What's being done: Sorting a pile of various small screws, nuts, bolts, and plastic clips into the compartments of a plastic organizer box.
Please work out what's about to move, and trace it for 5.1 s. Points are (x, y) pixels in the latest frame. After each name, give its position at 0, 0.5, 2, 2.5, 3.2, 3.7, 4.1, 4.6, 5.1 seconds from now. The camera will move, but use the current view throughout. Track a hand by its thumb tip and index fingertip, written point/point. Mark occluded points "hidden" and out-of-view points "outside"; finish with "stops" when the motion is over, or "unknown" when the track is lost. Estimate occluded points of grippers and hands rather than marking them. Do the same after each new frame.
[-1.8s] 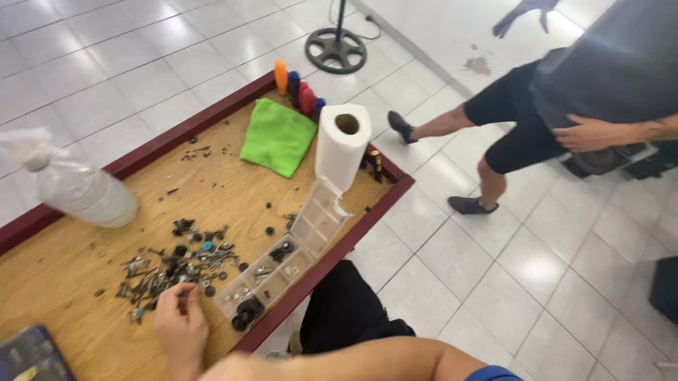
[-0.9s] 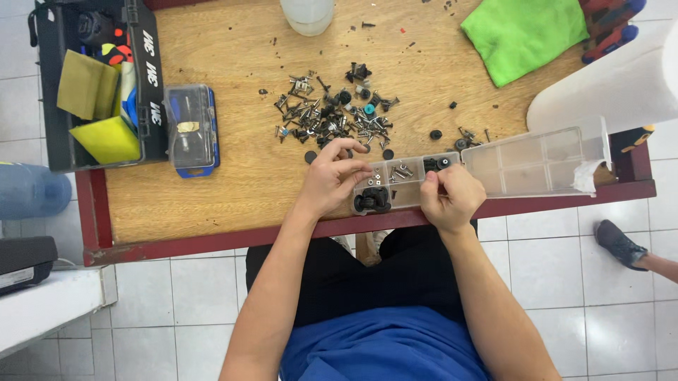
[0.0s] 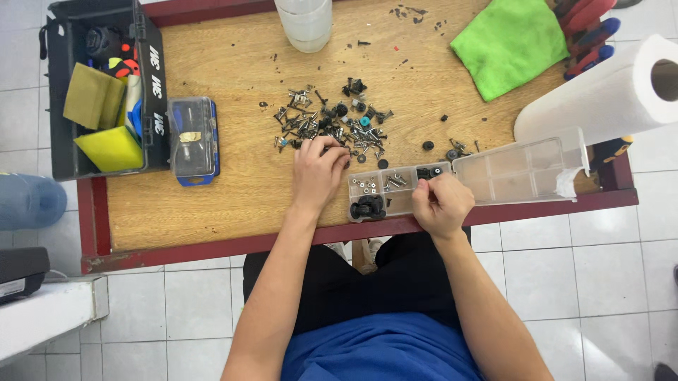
left hand: (348, 159)/(347, 158) (356, 169)/(352, 163) (333, 159)/(330, 152) (333, 159)/(332, 153) (326, 160)/(323, 151) (351, 134)/(348, 122) (343, 127)/(344, 120) (349, 127)/(350, 124) (404, 188)/(409, 188)
right hand: (423, 183)/(425, 202) (420, 186)/(423, 203) (366, 157)/(362, 158) (366, 185)/(365, 182) (389, 178)/(389, 177) (402, 192)/(397, 185) (425, 207)/(421, 201) (429, 214)/(425, 208) (439, 210)/(440, 194)

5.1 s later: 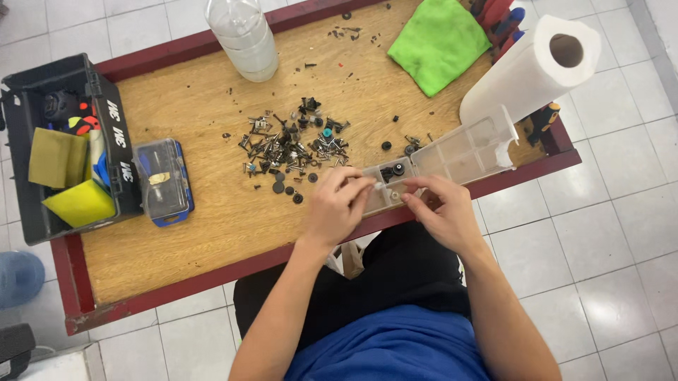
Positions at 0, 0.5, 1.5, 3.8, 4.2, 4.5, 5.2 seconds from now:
round black plastic clip: hidden hidden hidden (323, 184) (379, 152) (381, 148) (382, 159)
left hand: (369, 188)/(374, 187) (382, 183)/(381, 181) (319, 124)/(324, 111) unknown
right hand: (405, 201)/(403, 187) (402, 195)/(400, 191) (391, 188)/(388, 187) (329, 187)/(323, 193) (382, 167)/(384, 153) (383, 163)/(388, 149) (390, 173)/(381, 166)

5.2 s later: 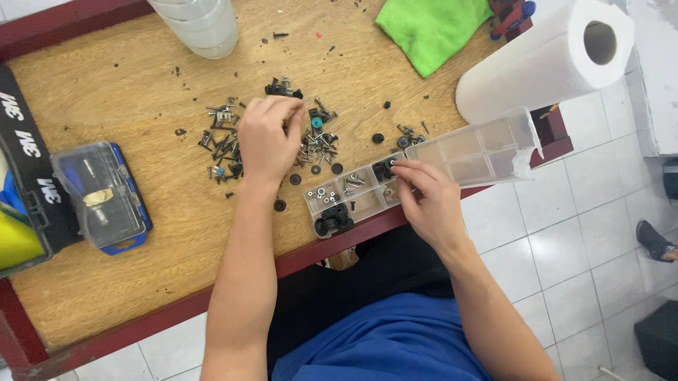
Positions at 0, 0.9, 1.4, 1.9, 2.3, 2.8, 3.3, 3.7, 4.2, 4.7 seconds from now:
clear plastic organizer box: (397, 180) (397, 180) (397, 180) (397, 180) (397, 180) (403, 183) (411, 181) (423, 175) (401, 181) (401, 181)
round black plastic cap: (378, 138) (378, 138) (374, 141) (392, 174) (401, 169) hidden hidden hidden hidden hidden
left hand: (304, 113)/(306, 112) (339, 144)/(339, 132) (357, 155)/(354, 150) (390, 182)/(393, 172) (376, 169)/(379, 167) (374, 167)/(375, 164) (366, 149)/(366, 148) (353, 140)/(354, 139) (338, 137)/(338, 137) (305, 157)/(304, 152)
right hand: (400, 182)/(390, 175) (391, 180)/(387, 169) (381, 149)/(376, 145) (395, 179)/(387, 166) (403, 181)/(395, 171) (404, 203)/(386, 185) (417, 193)/(406, 185) (431, 187)/(421, 180) (420, 189)/(411, 186) (397, 202)/(391, 190)

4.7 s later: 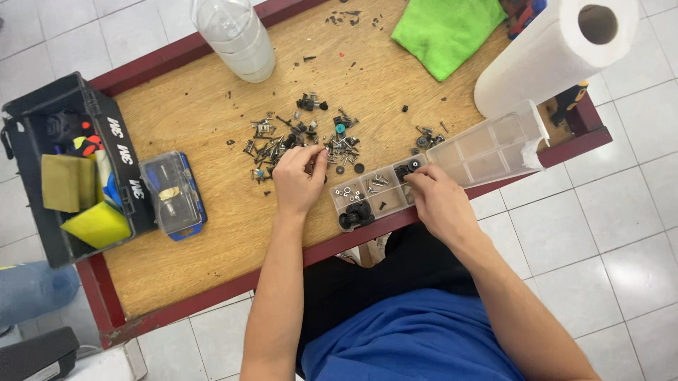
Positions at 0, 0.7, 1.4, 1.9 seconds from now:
left hand: (326, 155)/(324, 151) (275, 190)/(264, 177) (294, 205)/(293, 193) (305, 202)/(300, 194)
right hand: (414, 195)/(408, 184) (360, 216)/(353, 197) (364, 225)/(359, 214) (368, 218)/(364, 214)

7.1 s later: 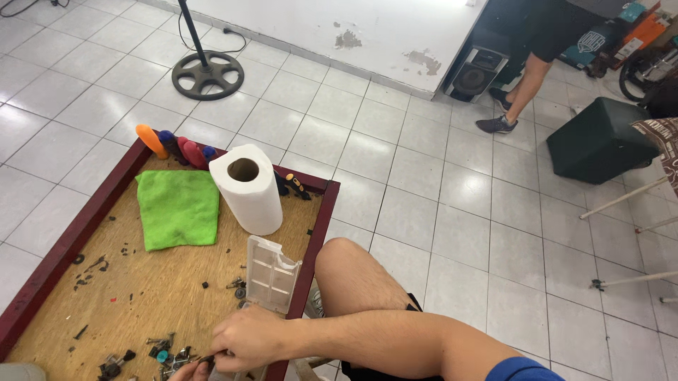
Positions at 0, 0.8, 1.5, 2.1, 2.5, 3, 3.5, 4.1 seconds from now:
flat black disc: (207, 359) (204, 358) (196, 351) (208, 355) stops
left hand: (204, 362)/(203, 361) (202, 369)/(202, 367) outside outside outside/(213, 377) (183, 380)/(170, 370) (192, 373)/(185, 368) outside
right hand: (220, 362)/(230, 357) (210, 363)/(204, 362) (202, 358)/(190, 361) (214, 362)/(204, 370) outside (250, 341)/(243, 332) (260, 346)/(241, 330) (207, 367)/(195, 361)

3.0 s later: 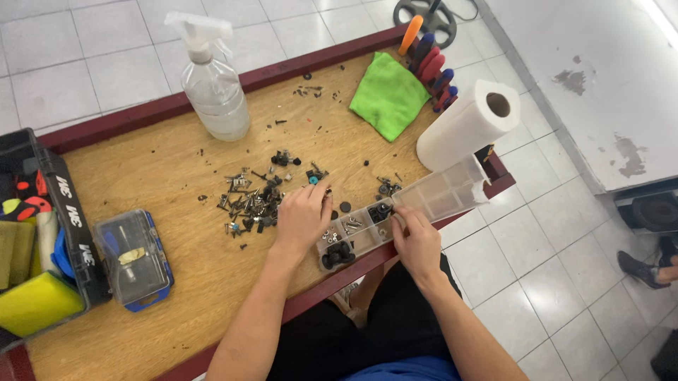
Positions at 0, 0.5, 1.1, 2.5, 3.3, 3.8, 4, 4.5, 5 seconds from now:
teal plastic clip: (312, 180) (312, 180) (312, 180) (321, 187) (377, 182) stops
dark grey plastic fastener: hidden hidden hidden hidden (347, 198) (382, 207) (389, 209) (395, 209) (388, 221)
left hand: (332, 205)/(330, 191) (333, 207)/(330, 200) (314, 198)/(306, 188) (319, 190)/(321, 182) (347, 210)/(348, 201) (341, 209)/(343, 205) (339, 207)/(340, 204) (339, 208)/(340, 205) (325, 204)/(322, 198)
right hand: (393, 222)/(395, 213) (391, 232)/(386, 211) (357, 211)/(354, 200) (322, 198)/(318, 181) (347, 210)/(347, 196) (380, 218)/(385, 206) (385, 217)/(392, 209) (395, 220)/(395, 208) (389, 235)/(389, 222)

